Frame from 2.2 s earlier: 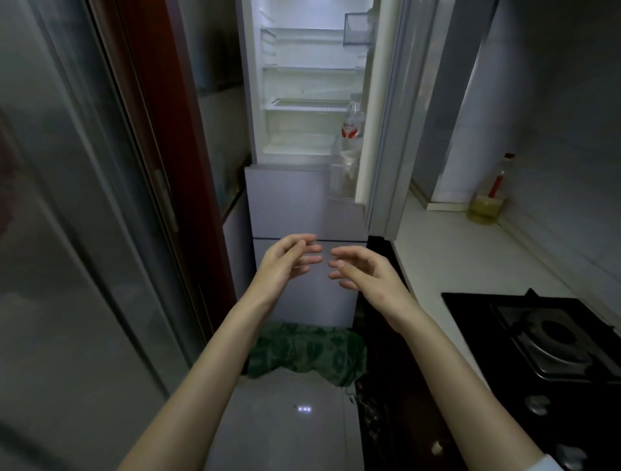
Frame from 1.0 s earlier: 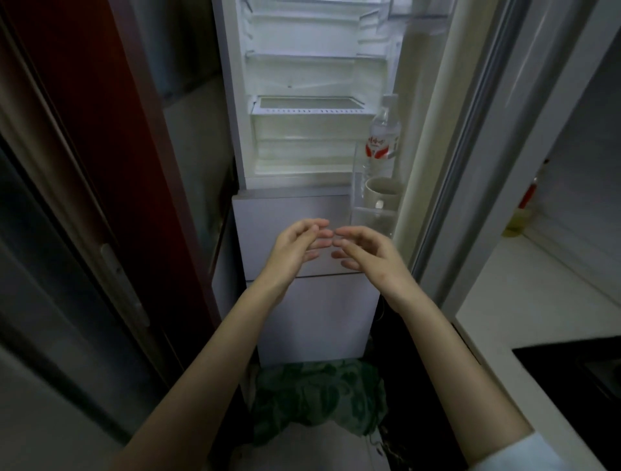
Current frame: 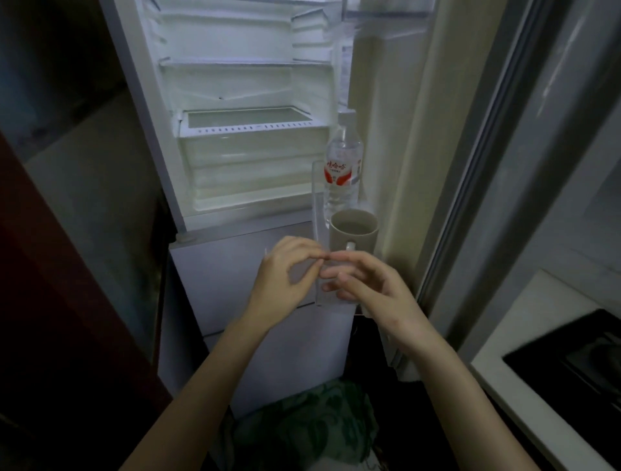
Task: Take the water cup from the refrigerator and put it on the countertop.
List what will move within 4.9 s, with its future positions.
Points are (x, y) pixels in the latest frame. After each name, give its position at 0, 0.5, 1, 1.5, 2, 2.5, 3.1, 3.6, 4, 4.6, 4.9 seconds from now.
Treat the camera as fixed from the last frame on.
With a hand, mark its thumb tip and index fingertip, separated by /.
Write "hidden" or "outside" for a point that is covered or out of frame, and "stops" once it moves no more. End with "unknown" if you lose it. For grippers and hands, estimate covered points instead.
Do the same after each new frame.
white ceramic mug: (353, 234) (353, 234) (353, 234) (353, 234) (353, 234) (353, 234) (505, 224) (508, 226) (509, 225) (507, 223) (507, 218)
left hand: (322, 257)/(329, 253) (373, 274)/(376, 261) (458, 281)/(450, 267) (519, 275)/(513, 261) (536, 268)/(536, 254) (544, 260)/(535, 228) (527, 223)/(522, 184) (523, 230)/(504, 191) (524, 233)/(497, 205) (523, 231)/(500, 209) (522, 227)/(501, 202)
right hand: (335, 273)/(326, 257) (389, 276)/(379, 261) (466, 282)/(455, 269) (531, 275)/(519, 263) (550, 261)/(540, 252) (551, 232)/(541, 226) (535, 223)/(534, 220) (541, 227)/(531, 224) (541, 224)/(535, 223) (537, 220)/(532, 224) (537, 217)/(534, 217)

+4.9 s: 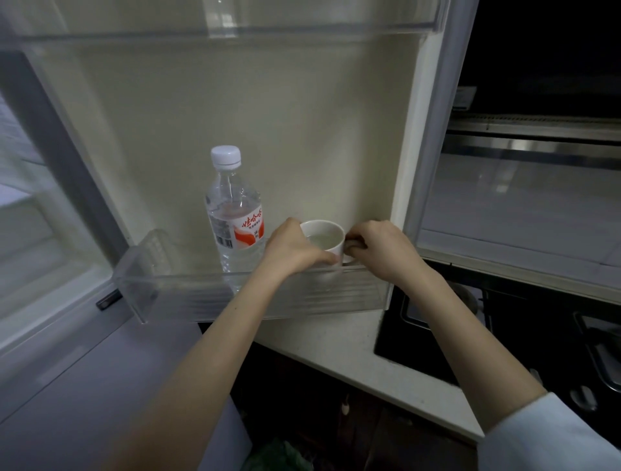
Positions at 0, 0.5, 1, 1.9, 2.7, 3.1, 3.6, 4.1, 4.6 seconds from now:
white ceramic mug: (322, 244) (322, 235) (322, 219) (462, 317) outside outside hidden hidden hidden
left hand: (341, 259)/(309, 232) (346, 239)/(313, 217) (361, 213)/(320, 187) (480, 298)/(422, 234) outside outside unknown
right hand: (347, 240)/(344, 238) (352, 231)/(353, 234) (359, 207)/(359, 208) (481, 284)/(480, 285) outside outside unknown

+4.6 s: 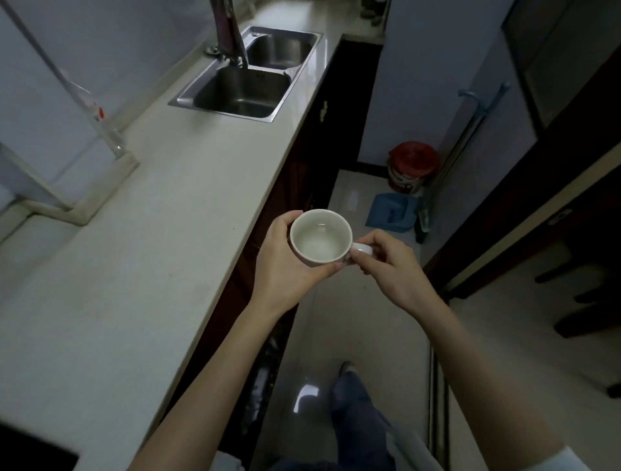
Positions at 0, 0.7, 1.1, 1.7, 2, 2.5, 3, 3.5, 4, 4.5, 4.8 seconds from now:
white ceramic mug: (321, 239) (343, 115) (313, 69) (241, 41) (204, 38) (160, 62) (130, 82) (121, 94) (120, 100) (120, 100) (118, 84)
left hand: (345, 265)/(308, 211) (361, 134)/(323, 111) (330, 85)/(296, 68) (258, 59)/(223, 46) (221, 57)/(184, 47) (179, 75)/(142, 71) (149, 95)/(115, 92) (141, 105)/(112, 101) (139, 110)/(110, 102) (136, 101)/(100, 108) (124, 77)/(106, 87)
right hand: (349, 249)/(350, 252) (357, 130)/(361, 132) (326, 86)/(329, 88) (253, 58)/(257, 59) (215, 50)/(217, 51) (172, 70)/(174, 74) (143, 88)/(146, 86) (135, 101)/(137, 98) (134, 107)/(138, 108) (133, 105)/(134, 109) (138, 95)/(130, 97)

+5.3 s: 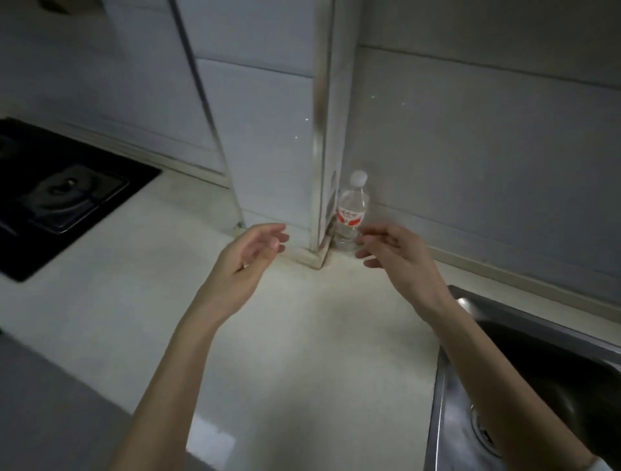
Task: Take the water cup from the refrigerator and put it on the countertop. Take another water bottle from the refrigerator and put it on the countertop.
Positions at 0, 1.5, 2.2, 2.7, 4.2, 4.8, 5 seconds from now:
left hand: (284, 242)/(292, 230) outside outside outside outside outside outside
right hand: (363, 236)/(357, 229) outside outside outside outside outside outside

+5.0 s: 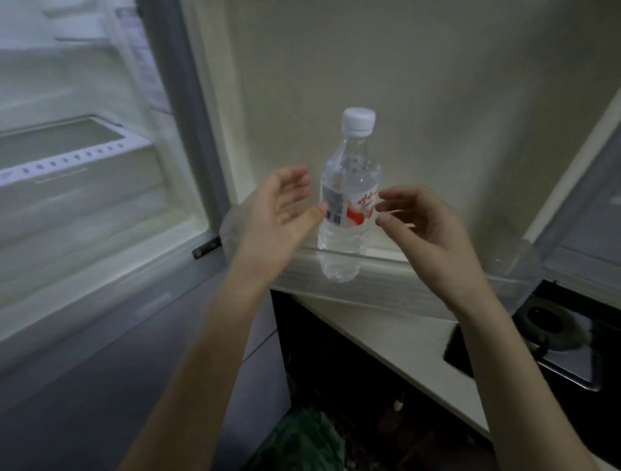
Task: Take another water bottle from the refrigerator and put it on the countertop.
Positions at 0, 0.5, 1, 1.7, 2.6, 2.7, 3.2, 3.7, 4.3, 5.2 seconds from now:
clear water bottle with red label: (348, 199) (348, 200) (350, 198) (369, 170) outside outside hidden hidden hidden hidden
left hand: (329, 205)/(311, 171) (358, 244)/(342, 180) (356, 242)/(346, 183) (369, 230)/(362, 155) (599, 255)/(589, 120) outside unknown
right hand: (374, 213)/(379, 195) (333, 221)/(360, 181) (322, 221)/(358, 191) (334, 209)/(375, 165) (532, 214)/outside outside unknown

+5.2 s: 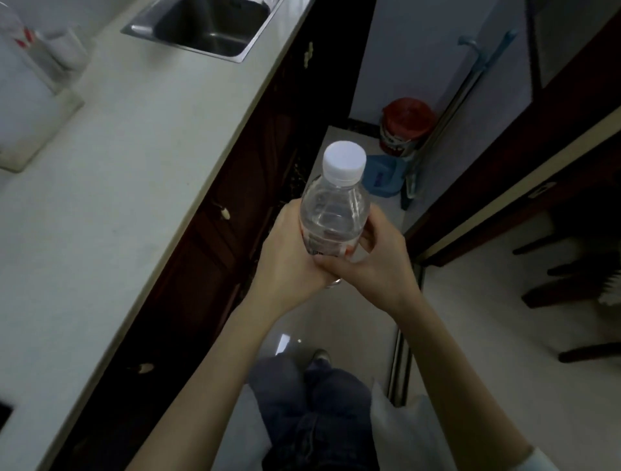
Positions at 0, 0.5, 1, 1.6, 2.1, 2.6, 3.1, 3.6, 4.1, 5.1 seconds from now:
clear water bottle with red label: (335, 218) (327, 100) (292, 16) outside outside outside (74, 28) (51, 41) (39, 42) (37, 39)
left hand: (356, 256)/(329, 208) (333, 131)/(324, 106) (308, 53)/(287, 22) outside outside outside (104, 39)/(64, 29) (81, 57)/(43, 47) (62, 52)/(37, 47) (67, 53)/(27, 48)
right hand: (310, 260)/(336, 203) (312, 127)/(328, 88) (283, 29)/(293, 4) outside outside (134, 13)/outside (88, 39)/(63, 20) (61, 47)/(33, 23) (53, 48)/(27, 28) (54, 47)/(29, 30)

